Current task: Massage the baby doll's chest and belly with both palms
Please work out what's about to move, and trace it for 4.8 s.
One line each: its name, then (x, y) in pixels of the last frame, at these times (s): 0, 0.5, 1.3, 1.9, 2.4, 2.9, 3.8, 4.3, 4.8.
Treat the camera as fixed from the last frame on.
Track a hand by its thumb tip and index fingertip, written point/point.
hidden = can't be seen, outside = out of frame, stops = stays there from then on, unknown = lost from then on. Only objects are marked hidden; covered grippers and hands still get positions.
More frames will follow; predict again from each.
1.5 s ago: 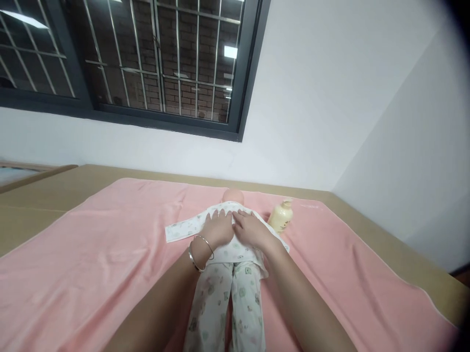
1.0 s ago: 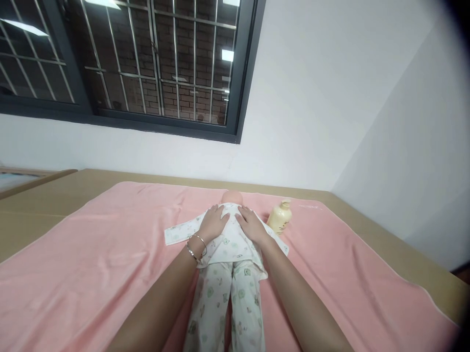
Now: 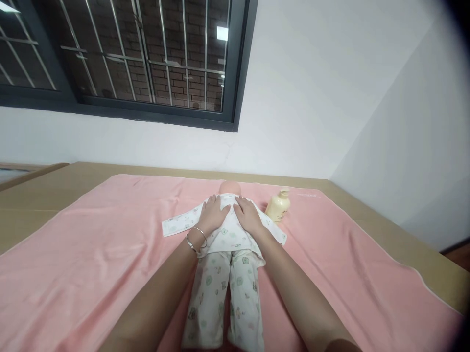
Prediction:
left hand: (228, 205)/(220, 197) (228, 213)/(229, 203) (228, 204)/(217, 196) (227, 204)/(218, 196) (222, 201)/(221, 199) (223, 202)/(220, 198) (224, 202)/(220, 199) (220, 198)/(213, 202) (258, 185)/(271, 191)
right hand: (235, 204)/(234, 198) (230, 217)/(228, 203) (231, 207)/(234, 197) (237, 203)/(238, 201) (231, 206)/(229, 199) (231, 206)/(230, 194) (232, 207)/(232, 195) (297, 179)/(297, 168) (288, 200)/(290, 188)

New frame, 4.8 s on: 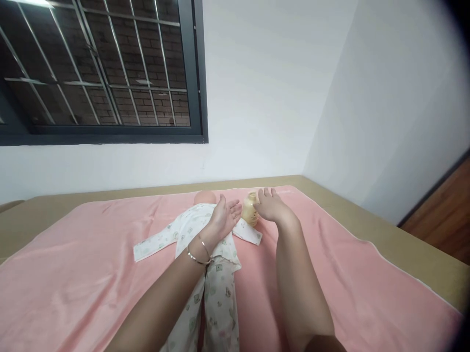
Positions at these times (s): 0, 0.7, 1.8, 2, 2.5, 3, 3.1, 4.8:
left hand: (223, 194)/(239, 197) (224, 193)/(242, 193) (205, 229)/(204, 201) (204, 227)/(213, 202) (193, 230)/(191, 196) (157, 220)/(161, 186) (153, 210)/(154, 182) (195, 206)/(205, 203)
right hand: (254, 204)/(257, 191) (250, 202)/(245, 193) (195, 234)/(193, 198) (203, 221)/(202, 191) (183, 255)/(182, 203) (153, 284)/(156, 219) (147, 292)/(154, 221) (203, 215)/(202, 203)

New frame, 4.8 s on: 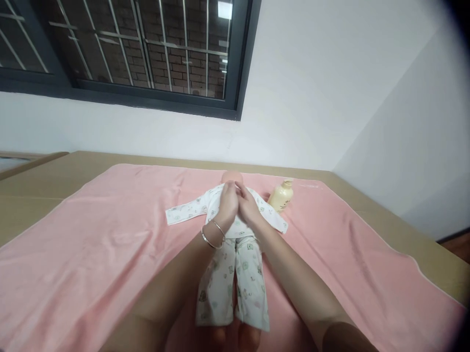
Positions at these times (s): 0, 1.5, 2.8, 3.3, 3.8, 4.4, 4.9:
left hand: (231, 182)/(238, 180) (223, 185)/(227, 184) (232, 190)/(227, 187) (233, 201)/(230, 199) (231, 194)/(228, 188) (234, 193)/(231, 193) (235, 203)/(232, 204)
right hand: (235, 192)/(233, 180) (232, 196)/(232, 189) (239, 192)/(238, 187) (234, 201)/(238, 192) (238, 193)/(241, 188) (240, 192)/(242, 187) (230, 205)/(227, 194)

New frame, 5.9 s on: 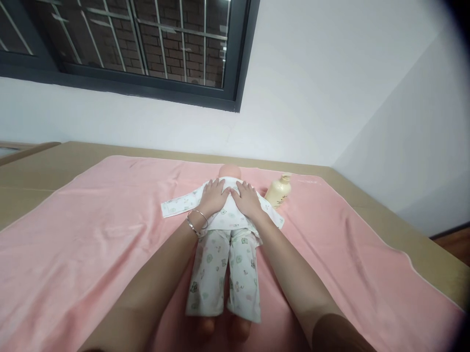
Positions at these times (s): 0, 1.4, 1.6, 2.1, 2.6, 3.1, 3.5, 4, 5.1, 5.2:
left hand: (228, 187)/(224, 180) (228, 202)/(232, 194) (229, 192)/(229, 187) (229, 203)/(228, 190) (231, 190)/(223, 181) (232, 190)/(223, 181) (227, 199)/(228, 189) (225, 186)/(217, 183) (229, 188)/(223, 179) (230, 188)/(223, 179)
right hand: (232, 189)/(237, 182) (229, 209)/(225, 190) (230, 195)/(228, 184) (231, 204)/(232, 189) (235, 188)/(239, 182) (235, 189)/(239, 182) (231, 202)/(225, 191) (235, 187)/(239, 181) stops

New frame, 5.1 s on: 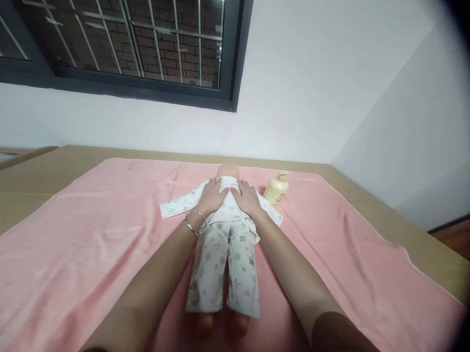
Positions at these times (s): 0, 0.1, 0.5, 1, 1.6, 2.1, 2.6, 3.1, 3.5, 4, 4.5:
left hand: (227, 187)/(221, 179) (228, 187)/(221, 179) (228, 187)/(221, 179) (228, 188)/(221, 179) (230, 196)/(225, 185) (225, 188)/(221, 180) (228, 206)/(229, 192) (225, 205)/(225, 195) (229, 189)/(226, 184) (229, 188)/(225, 181) (229, 189)/(224, 181)
right hand: (232, 188)/(237, 181) (232, 188)/(237, 181) (233, 188)/(237, 181) (232, 188)/(237, 181) (233, 196)/(232, 187) (233, 187)/(239, 181) (227, 197)/(224, 191) (229, 196)/(230, 199) (231, 189)/(229, 183) unknown

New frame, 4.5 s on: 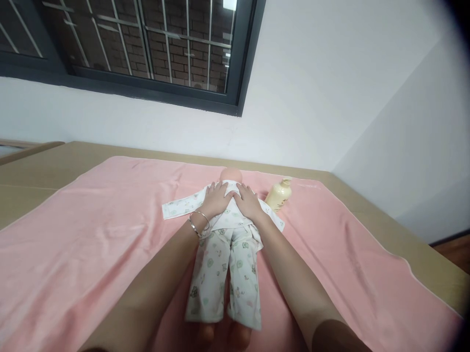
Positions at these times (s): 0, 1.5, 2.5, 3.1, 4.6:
baby doll in white patterned pajamas: (229, 228) (228, 228) (228, 228) (229, 228) (232, 239)
left hand: (232, 191)/(227, 184) (225, 182)/(229, 187) (240, 225)/(245, 220) (247, 261)/(248, 256) (257, 169)/(271, 177)
right hand: (234, 192)/(236, 184) (229, 193)/(230, 183) (254, 181)/(253, 171) (251, 183)/(248, 174) (285, 185)/(278, 175)

